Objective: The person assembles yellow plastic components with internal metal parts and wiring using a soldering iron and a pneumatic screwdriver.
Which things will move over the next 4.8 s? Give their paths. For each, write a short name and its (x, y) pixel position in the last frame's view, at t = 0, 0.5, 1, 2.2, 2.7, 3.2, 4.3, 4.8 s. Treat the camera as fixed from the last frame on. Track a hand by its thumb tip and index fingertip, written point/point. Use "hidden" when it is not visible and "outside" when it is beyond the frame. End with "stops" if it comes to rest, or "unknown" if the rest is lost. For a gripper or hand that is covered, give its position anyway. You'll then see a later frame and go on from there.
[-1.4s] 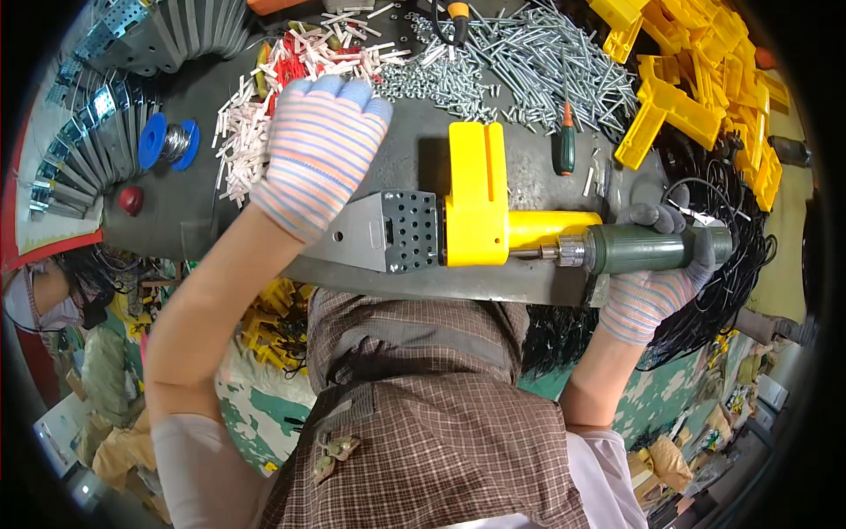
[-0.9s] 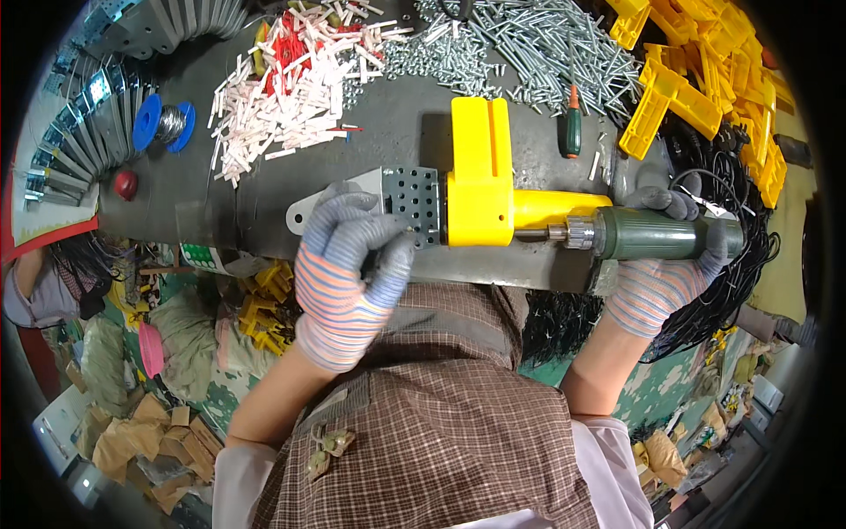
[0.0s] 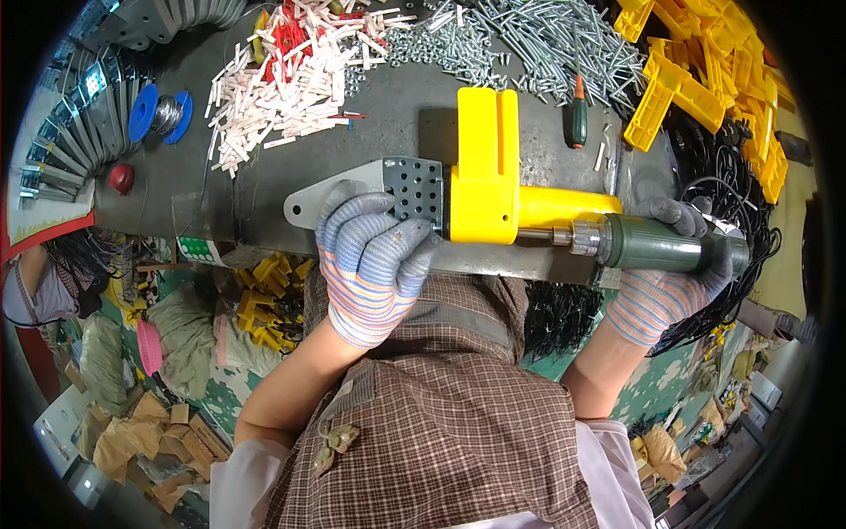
green power screwdriver: (657, 246) (657, 246) (669, 219) (650, 196) (643, 191) (645, 193) (655, 208) (656, 210)
left hand: (436, 245)/(422, 228) (422, 243)/(431, 221) (422, 191)/(410, 111) (412, 152)/(400, 99) (382, 74)/(388, 62) (393, 153)/(381, 138) (415, 206)/(408, 180) (416, 199)/(413, 168)
right hand: (730, 256)/(708, 208) (732, 261)/(710, 208) (745, 237)/(723, 175) (722, 189)/(692, 142) (715, 180)/(684, 137) (719, 186)/(689, 142) (730, 214)/(707, 168) (731, 215)/(706, 165)

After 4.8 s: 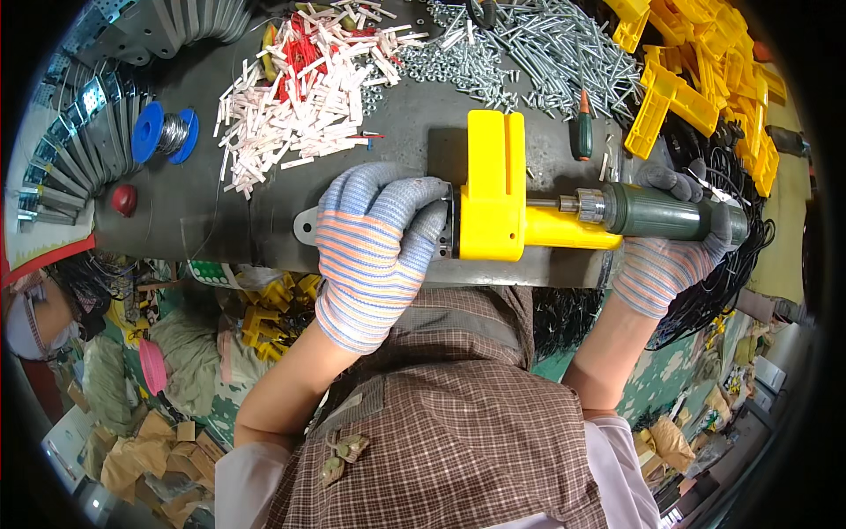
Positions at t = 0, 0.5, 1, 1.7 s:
right hand: (727, 216)/(703, 170) (728, 214)/(703, 172) (726, 215)/(704, 178) (742, 196)/(718, 161)

